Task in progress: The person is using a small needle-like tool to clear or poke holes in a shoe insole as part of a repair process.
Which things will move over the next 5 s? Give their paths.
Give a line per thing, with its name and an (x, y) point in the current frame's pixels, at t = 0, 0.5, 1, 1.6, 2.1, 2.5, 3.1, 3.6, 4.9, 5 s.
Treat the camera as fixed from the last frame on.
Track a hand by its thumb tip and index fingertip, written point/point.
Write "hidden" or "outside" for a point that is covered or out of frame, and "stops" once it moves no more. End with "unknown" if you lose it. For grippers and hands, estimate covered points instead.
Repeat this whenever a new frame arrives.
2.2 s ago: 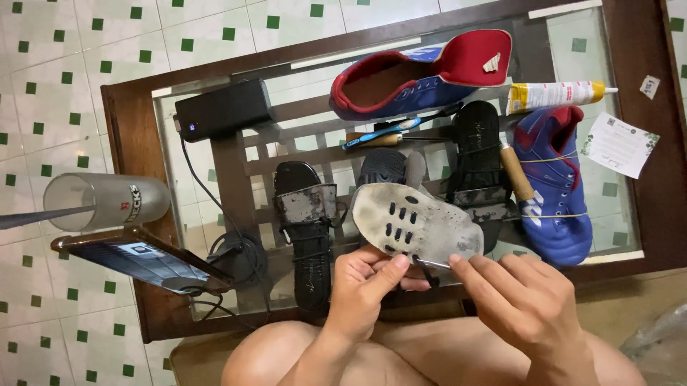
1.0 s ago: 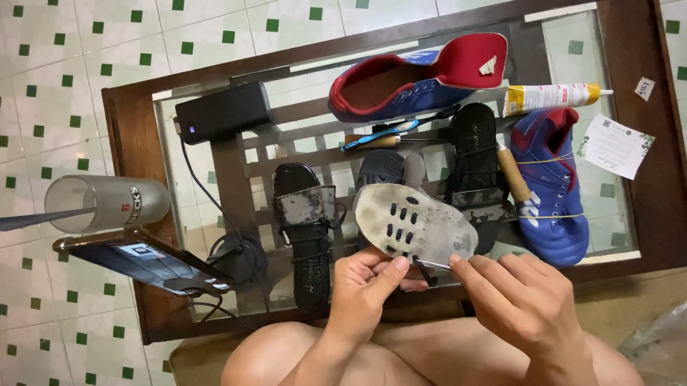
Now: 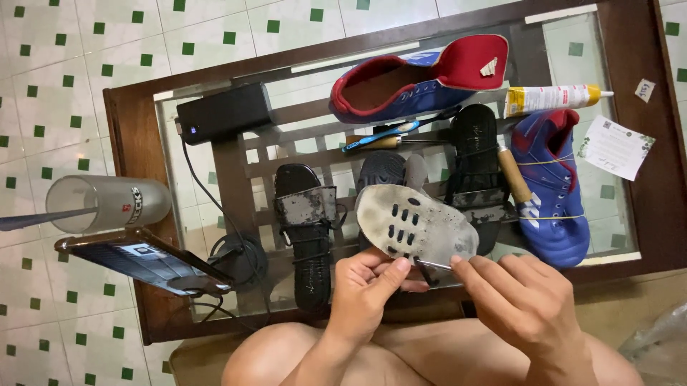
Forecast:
grey perforated insole with black lace: (415, 224) (416, 224) (417, 225) (416, 223) (416, 222) (417, 218) (420, 213) (469, 213) (416, 255) (411, 262)
small pointed metal tool: (435, 265) (436, 262) (434, 260) (434, 263) (436, 256) (472, 252) (472, 247) (530, 206) (468, 215) (480, 219)
second grey insole: (415, 174) (415, 174) (415, 174) (415, 174) (415, 174) (415, 174) (467, 235) (429, 201) (464, 249) (468, 254)
left hand: (403, 265)/(415, 257) (403, 265)/(412, 259) (404, 266)/(414, 263) (403, 263)/(412, 255) (403, 262)/(412, 253) (394, 241)/(414, 234) (401, 244)/(415, 226) (375, 238)/(412, 234) (432, 282)/(436, 270) (423, 271)/(429, 262)
right hand: (477, 273)/(459, 257) (473, 267)/(459, 255) (477, 267)/(456, 252) (476, 269)/(457, 256) (475, 264)/(459, 251) (471, 269)/(470, 250) (477, 254)/(471, 248) (511, 220)/(505, 209) (460, 234)/(452, 214) (486, 243)/(489, 217)

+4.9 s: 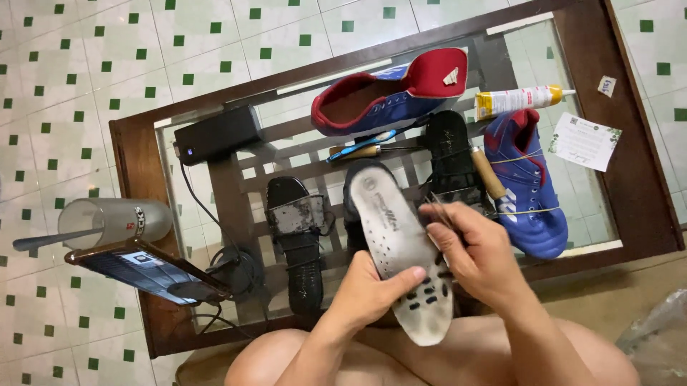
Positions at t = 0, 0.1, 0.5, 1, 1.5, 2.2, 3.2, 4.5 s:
grey perforated insole with black lace: (399, 252) (395, 258) (374, 249) (370, 246) (374, 249) (369, 249) (371, 251) (379, 260)
small pointed metal tool: (442, 212) (455, 215) (445, 267) (435, 262) (438, 264) (438, 267) (435, 263) (428, 262)
second grey insole: (439, 242) (443, 246) (438, 279) stops
left hand: (414, 275)/(419, 265) (405, 265)/(411, 258) (392, 266)/(398, 252) (388, 262)/(398, 248) (395, 269)/(398, 258) (392, 266)/(395, 255) (393, 269)/(396, 256) (400, 272)/(399, 256)
right hand: (436, 230)/(428, 212) (461, 237)/(463, 214) (464, 282)/(460, 268) (457, 280)/(451, 263) (454, 280)/(451, 264) (455, 282)/(452, 267) (452, 279)/(448, 267) (445, 271)/(440, 258)

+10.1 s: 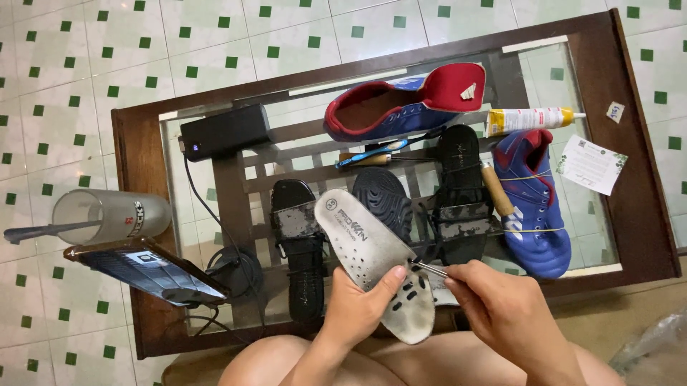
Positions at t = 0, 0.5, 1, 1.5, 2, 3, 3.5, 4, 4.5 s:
right hand: (454, 287)/(449, 278) (452, 288)/(449, 282) (462, 285)/(453, 284) (463, 268)/(448, 284) (457, 280)/(451, 277) (452, 281)/(448, 272) (456, 284)/(454, 280) stops

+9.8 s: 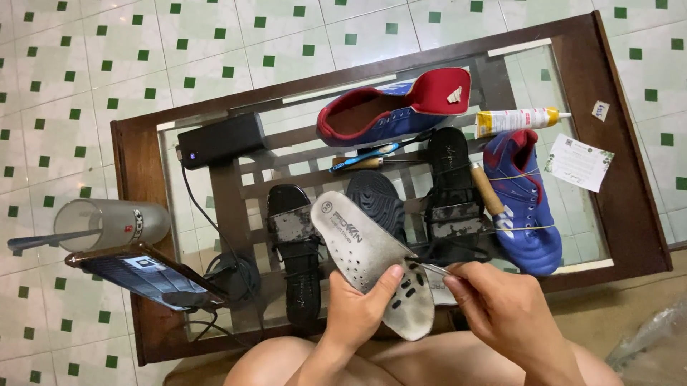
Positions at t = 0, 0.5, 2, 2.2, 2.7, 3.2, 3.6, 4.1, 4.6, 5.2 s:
right hand: (453, 284)/(453, 280) (453, 285)/(454, 279) (450, 286)/(451, 282) (448, 283)/(448, 278) (446, 280)/(447, 279) stops

